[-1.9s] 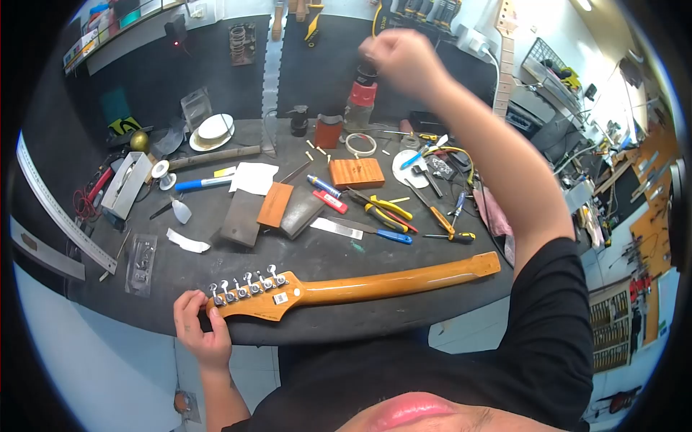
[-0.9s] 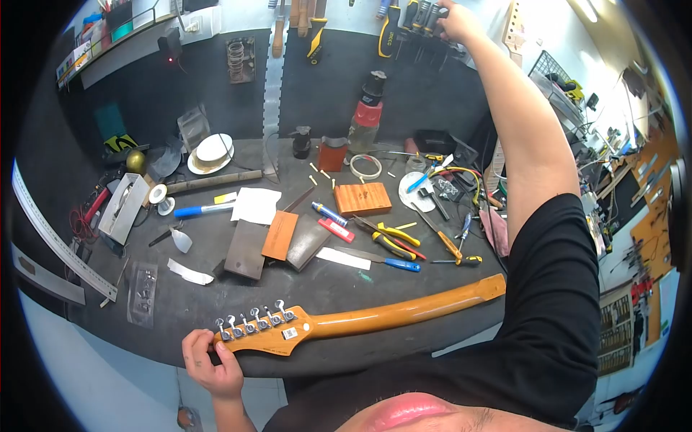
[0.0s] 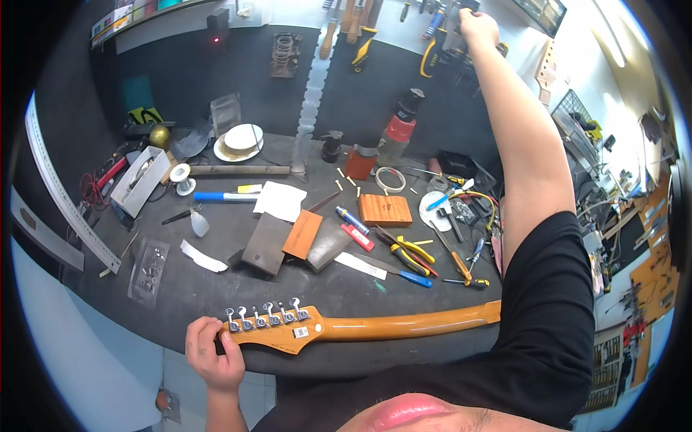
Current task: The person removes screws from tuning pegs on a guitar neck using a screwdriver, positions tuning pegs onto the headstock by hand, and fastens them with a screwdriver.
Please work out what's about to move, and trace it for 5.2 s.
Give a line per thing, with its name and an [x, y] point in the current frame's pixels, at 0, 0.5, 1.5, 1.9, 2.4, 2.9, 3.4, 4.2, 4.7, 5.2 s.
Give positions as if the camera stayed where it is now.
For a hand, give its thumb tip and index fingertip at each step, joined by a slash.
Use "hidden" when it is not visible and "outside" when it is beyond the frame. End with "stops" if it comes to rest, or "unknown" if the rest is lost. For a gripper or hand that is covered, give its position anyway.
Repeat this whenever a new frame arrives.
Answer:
black and yellow screwdriver: hidden [472, 19] [529, 122] [441, 243] [432, 239] [436, 243] [424, 270] [553, 291] [550, 315] [523, 306]
left hand: [224, 336]/[218, 326] [224, 335]/[219, 326] [201, 325]/[192, 315] [153, 264]/[153, 259] [153, 260]/[149, 259] [137, 244]/[130, 242] [316, 325]/[308, 323] [424, 325]/[419, 316] [406, 318]/[401, 313] [403, 306]/[407, 303]
right hand: [463, 13]/[475, 15] [471, 14]/[476, 22] [548, 114]/[532, 99] [454, 237]/[445, 215] [446, 228]/[437, 213] [453, 229]/[441, 215] [466, 251]/[441, 206] [548, 307]/[552, 281] [550, 327]/[550, 306] [518, 317]/[524, 301]

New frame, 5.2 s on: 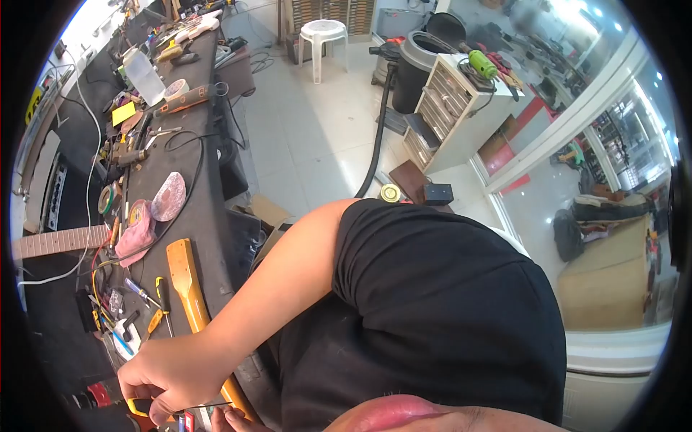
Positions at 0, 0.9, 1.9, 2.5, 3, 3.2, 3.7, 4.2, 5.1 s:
black and yellow screwdriver: [148, 407] outside outside outside outside outside outside outside outside
left hand: [217, 407]/[213, 404] outside outside outside outside outside outside outside outside
right hand: [162, 419]/[142, 394] outside outside outside outside outside outside outside outside

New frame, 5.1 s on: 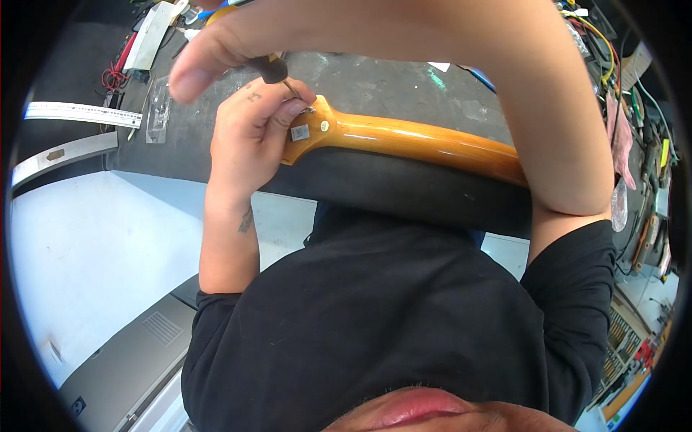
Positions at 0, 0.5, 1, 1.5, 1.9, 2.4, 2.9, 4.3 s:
black and yellow screwdriver: [268, 65] [261, 64] [255, 60] [252, 63] [236, 31] [262, 72] [273, 73] [286, 35]
left hand: [300, 97]/[306, 96] [296, 103]/[303, 102] [295, 104]/[302, 100] [299, 104]/[305, 99] [301, 109]/[307, 104] [299, 106]/[308, 103] [298, 102]/[305, 99] [316, 112]/[314, 108]
right hand: [279, 72]/[256, 46] [269, 79]/[248, 53] [288, 74]/[267, 46] [271, 78]/[251, 52] [290, 65]/[269, 35] [275, 69]/[257, 40] [261, 74]/[244, 47] [306, 80]/[273, 6]

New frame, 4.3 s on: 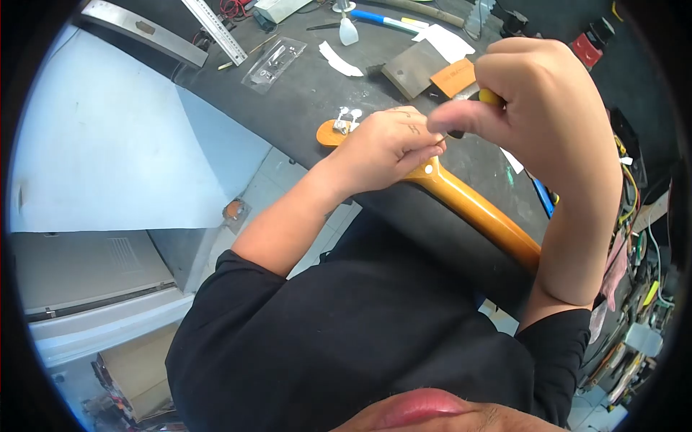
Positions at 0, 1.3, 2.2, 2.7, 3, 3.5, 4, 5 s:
black and yellow screwdriver: [483, 103] [463, 109] [463, 110] [451, 109] [443, 110] [425, 82] hidden hidden
left hand: [439, 153]/[438, 149] [436, 142]/[432, 142] [433, 143]/[437, 143] [430, 145]/[434, 144] [434, 142]/[435, 141] [428, 143]/[429, 144] [421, 143]/[428, 147] [418, 143]/[422, 152]
right hand: [475, 134]/[488, 82] [473, 116]/[495, 95] [450, 113]/[481, 86] [467, 109]/[488, 104] [466, 106]/[482, 95] [466, 111]/[471, 93] [484, 138]/[482, 123] [488, 142]/[489, 133]

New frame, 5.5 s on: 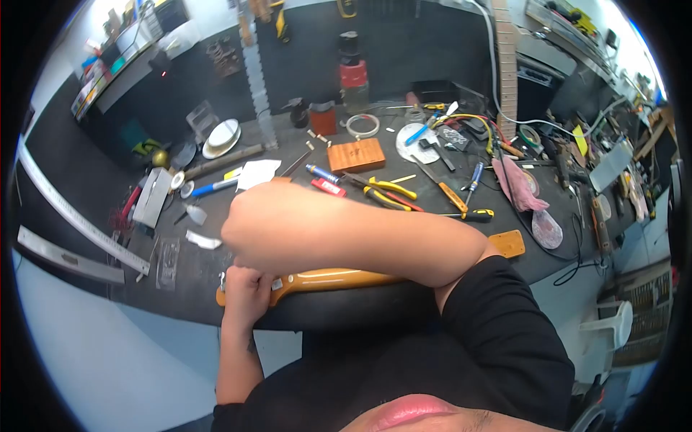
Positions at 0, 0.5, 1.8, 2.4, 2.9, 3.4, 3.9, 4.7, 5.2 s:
black and yellow screwdriver: hidden [304, 117] [462, 160] [443, 154] stops
black and yellow screwdriver: [474, 215] [474, 215] [474, 215] [474, 215] [488, 200] outside outside outside outside
left hand: [271, 269]/[277, 269] [241, 269]/[233, 244] [194, 267]/[193, 260] [197, 265]/[197, 259] stops
right hand: [265, 256]/[270, 246] [285, 115]/[299, 121] [459, 160]/[464, 152] [490, 210]/[494, 203] [493, 211]/[489, 198] outside outside outside outside

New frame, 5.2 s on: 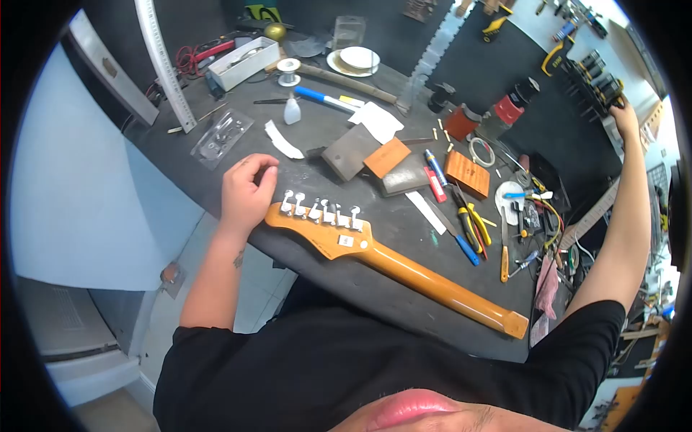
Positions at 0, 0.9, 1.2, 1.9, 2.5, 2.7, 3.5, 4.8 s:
left hand: [271, 169]/[273, 165] [268, 166]/[271, 163] [266, 164]/[267, 161] [256, 160]/[257, 157] [251, 155]/[252, 151] [253, 154]/[253, 150] [250, 147]/[251, 145] [233, 126]/[234, 121]
right hand: [612, 106]/[618, 90] [502, 263]/[507, 255] [575, 329]/[575, 329] [575, 396]/[561, 406] [568, 326]/[555, 329] [471, 278]/[476, 282] [453, 282]/[457, 274] [445, 264]/[454, 263]

